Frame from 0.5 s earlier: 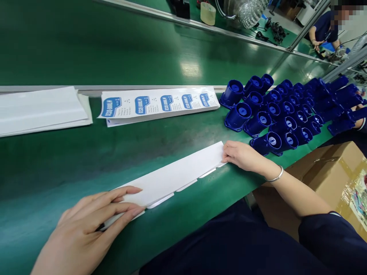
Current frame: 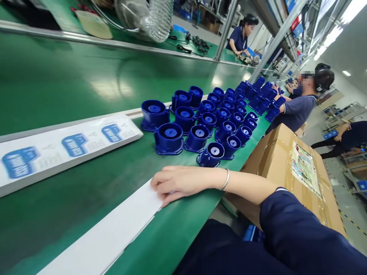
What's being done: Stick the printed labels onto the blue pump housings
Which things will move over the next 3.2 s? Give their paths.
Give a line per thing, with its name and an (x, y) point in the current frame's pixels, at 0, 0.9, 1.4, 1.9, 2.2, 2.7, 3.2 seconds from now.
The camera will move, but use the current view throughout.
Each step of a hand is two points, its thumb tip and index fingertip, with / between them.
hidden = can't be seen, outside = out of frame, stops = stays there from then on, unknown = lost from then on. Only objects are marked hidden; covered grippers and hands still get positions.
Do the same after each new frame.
label backing strip: (106, 237) outside outside outside (87, 272) outside (37, 274)
right hand: (157, 208)/(163, 200) (158, 212)/(161, 205) (149, 209)/(163, 203) (153, 197)/(162, 195) (151, 197)/(163, 194) unknown

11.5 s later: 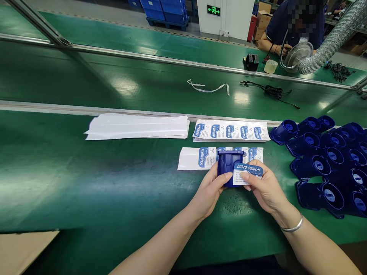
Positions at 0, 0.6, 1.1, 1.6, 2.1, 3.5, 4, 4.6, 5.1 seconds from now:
blue pump housing: (229, 169) (229, 169) (229, 169) (229, 169) (223, 170) (223, 167) (227, 169) (232, 180) (231, 185)
blue and white printed label: (248, 174) (248, 175) (248, 174) (248, 174) (238, 175) (234, 170) (238, 176) (238, 188) (235, 193)
left hand: (233, 170)/(233, 157) (239, 176)/(234, 159) (239, 176)/(235, 158) (239, 176)/(234, 158) (230, 165)/(229, 155) (225, 169)/(224, 156) (231, 175)/(225, 157) (231, 194)/(228, 165) (226, 194)/(227, 166)
right hand: (241, 175)/(249, 176) (242, 175)/(249, 175) (242, 175)/(249, 174) (242, 174)/(248, 172) (248, 172)/(244, 168) (251, 177)/(251, 150) (251, 169)/(259, 182) (252, 174)/(262, 190) (248, 171)/(245, 173)

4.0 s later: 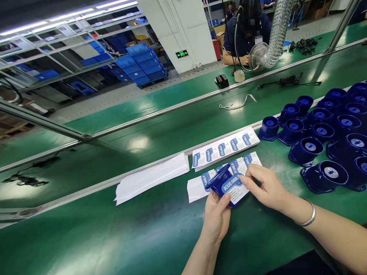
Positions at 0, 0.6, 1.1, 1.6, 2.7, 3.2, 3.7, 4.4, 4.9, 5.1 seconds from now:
blue pump housing: (225, 186) (229, 196) (231, 200) (237, 197) (244, 193) (240, 188) (235, 195) (234, 191) (236, 189) (238, 188)
blue and white printed label: (235, 189) (236, 201) (237, 206) (236, 199) (241, 198) (238, 190) (234, 201) (233, 195) (234, 193) (236, 193)
left hand: (228, 191)/(223, 174) (230, 209)/(226, 181) (227, 210)/(227, 182) (227, 187)/(252, 194) (241, 196)/(245, 181) (237, 192)/(239, 173) (228, 187)/(233, 178) (240, 195)/(235, 178) (247, 196)/(236, 178) (251, 198)/(237, 177)
right hand: (241, 179)/(253, 188) (242, 185)/(256, 195) (239, 183)/(242, 183) (245, 177)/(231, 167) (244, 182)/(242, 161) (248, 175)/(239, 162) (245, 191)/(232, 174) (246, 187)/(235, 172) (244, 184)/(234, 171) (245, 182)/(235, 171)

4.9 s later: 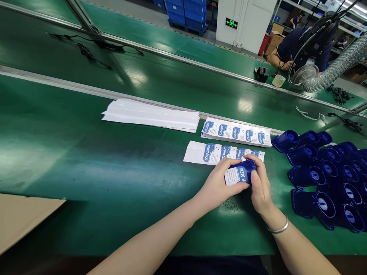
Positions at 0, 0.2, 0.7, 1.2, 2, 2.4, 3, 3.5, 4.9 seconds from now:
label backing strip: (224, 154) (224, 154) (224, 154) (224, 154) (224, 154) (224, 154) (224, 154) (224, 154) (231, 159)
blue pump housing: (241, 173) (242, 174) (237, 182) (234, 181) (239, 179) (239, 187) (261, 181) (267, 176) (77, 135)
blue and white printed label: (237, 176) (238, 176) (232, 186) (231, 183) (237, 182) (236, 190) (261, 184) (266, 177) (93, 127)
left hand: (247, 184)/(242, 164) (247, 188)/(244, 164) (241, 168)/(242, 165) (248, 180)/(248, 168) (250, 189)/(244, 166) (251, 181)/(250, 174) (250, 208)/(250, 163) (248, 184)/(248, 163) (194, 159)/(194, 142)
right hand: (254, 173)/(248, 157) (255, 172)/(248, 158) (247, 184)/(245, 163) (251, 180)/(247, 162) (250, 173)/(244, 161) (245, 170)/(236, 163) (259, 161)/(248, 156) (263, 160)/(251, 154) (223, 158)/(222, 149)

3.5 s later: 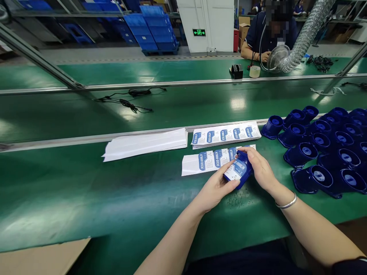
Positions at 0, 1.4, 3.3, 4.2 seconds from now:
blue pump housing: (239, 170) (81, 180) stops
blue and white printed label: (236, 171) (90, 172) stops
blue pump housing: (312, 180) (312, 180) (297, 167) (226, 170)
blue and white printed label: (206, 160) (206, 160) (347, 130) (252, 157)
left hand: (238, 180)/(238, 159) (191, 171)/(187, 155) unknown
right hand: (248, 153)/(238, 150) (216, 162)/(213, 153) (284, 172)/(344, 154) (250, 158)/(253, 145)

